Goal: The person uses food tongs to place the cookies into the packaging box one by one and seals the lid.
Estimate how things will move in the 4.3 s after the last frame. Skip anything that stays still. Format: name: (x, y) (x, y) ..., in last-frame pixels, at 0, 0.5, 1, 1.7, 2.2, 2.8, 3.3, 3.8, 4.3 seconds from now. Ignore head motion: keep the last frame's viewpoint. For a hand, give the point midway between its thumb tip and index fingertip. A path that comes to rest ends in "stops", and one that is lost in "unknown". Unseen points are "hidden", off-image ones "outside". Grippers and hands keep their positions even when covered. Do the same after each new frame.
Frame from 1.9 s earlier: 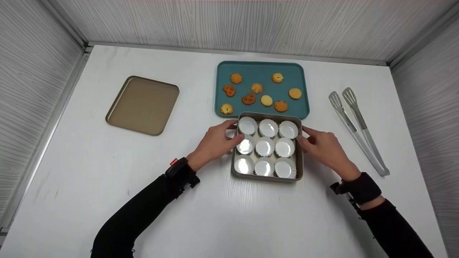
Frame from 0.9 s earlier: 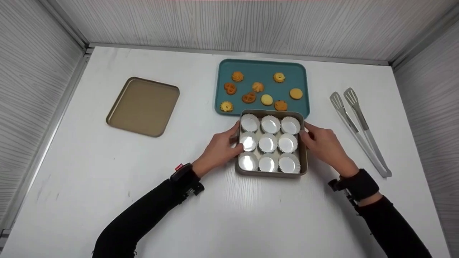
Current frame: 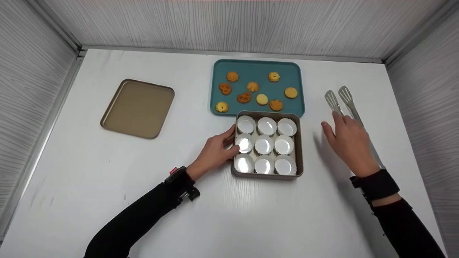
metal food tongs: (354, 127) (355, 127) (355, 129) (351, 117) (319, 105) (303, 98) stops
right hand: (326, 115) (351, 117) (350, 131) (345, 110) (313, 103) (299, 97) stops

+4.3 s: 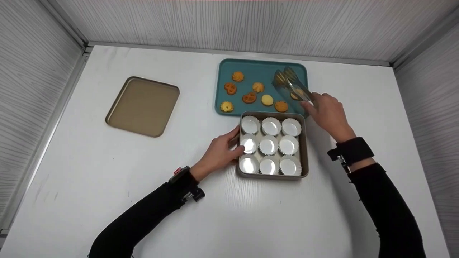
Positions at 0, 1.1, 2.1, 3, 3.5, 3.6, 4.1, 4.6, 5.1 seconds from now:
metal food tongs: (309, 100) (308, 125) (296, 135) (296, 135) (311, 123) (312, 121) (307, 104) (297, 98) (305, 100)
yellow swirl ring cookie: (283, 77) (270, 101) (251, 121) (249, 127) stops
right hand: (303, 97) (300, 123) (287, 135) (286, 135) (304, 121) (306, 117) (300, 101) (290, 97) (298, 99)

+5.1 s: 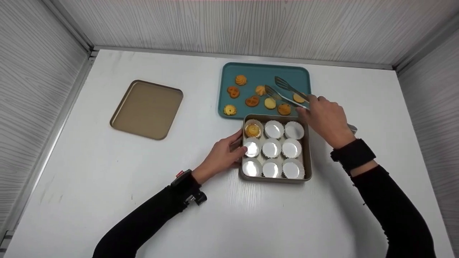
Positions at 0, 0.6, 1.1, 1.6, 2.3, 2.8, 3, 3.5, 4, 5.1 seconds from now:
metal food tongs: (308, 104) (307, 102) (299, 101) (298, 102) (303, 104) (304, 103) (305, 103) (311, 105) (319, 108) (332, 139)
golden flower-shaped cookie: (260, 90) (262, 88) (263, 88) (263, 88) (265, 90) (266, 89) (267, 87) (272, 88) (274, 88) (279, 121)
right hand: (301, 103) (300, 103) (291, 102) (289, 100) (293, 99) (294, 99) (294, 98) (302, 101) (309, 106) (321, 137)

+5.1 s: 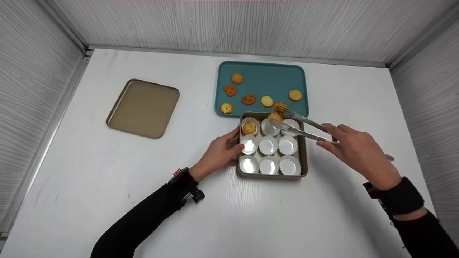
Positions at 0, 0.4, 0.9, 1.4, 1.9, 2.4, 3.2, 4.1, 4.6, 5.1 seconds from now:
metal food tongs: (327, 135) (323, 138) (321, 137) (319, 137) (327, 125) (331, 118) (325, 114) (324, 118) stops
golden flower-shaped cookie: (275, 118) (272, 124) (271, 126) stops
brown scalloped round cookie: (280, 108) (280, 108) (280, 108) (280, 108) (280, 108) (280, 108) (283, 103) (284, 102) (288, 98) (290, 98)
right hand: (317, 134) (312, 136) (310, 136) (308, 134) (318, 122) (321, 114) (316, 111) (315, 115) (314, 118) (318, 116)

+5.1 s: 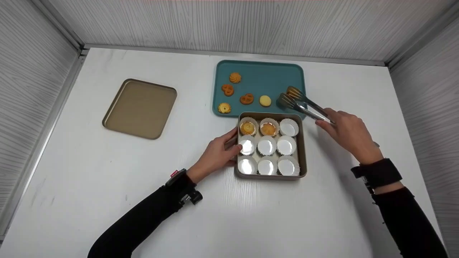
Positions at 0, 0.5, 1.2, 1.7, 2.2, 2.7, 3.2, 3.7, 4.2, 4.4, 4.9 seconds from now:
metal food tongs: (326, 118) (338, 122) (347, 134) (347, 140) (346, 140) (342, 139) (339, 137) (338, 137) (343, 133) (341, 125) (336, 113)
brown scalloped round cookie: (289, 97) (296, 96) (295, 111) (292, 120) (291, 122) (291, 124) (289, 126) (288, 128) stops
right hand: (317, 116) (327, 119) (336, 132) (334, 137) (334, 137) (332, 136) (329, 135) (326, 132) (329, 129) (329, 122) (326, 108)

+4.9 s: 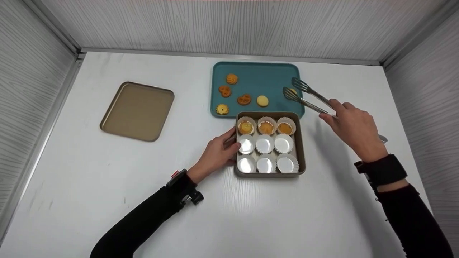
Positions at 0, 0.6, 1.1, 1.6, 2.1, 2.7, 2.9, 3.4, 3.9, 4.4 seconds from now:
metal food tongs: (332, 111) (326, 112) (326, 111) (329, 110) (335, 107) (337, 108) (338, 109) (338, 117) (318, 130) (300, 142)
plain golden round cookie: (291, 93) (291, 93) (293, 91) (295, 89) (297, 89) (297, 89) (297, 90) (291, 94) (267, 113) (249, 134)
right hand: (323, 106) (317, 108) (317, 107) (321, 106) (327, 105) (328, 106) (329, 107) (329, 114) (311, 129) (294, 145)

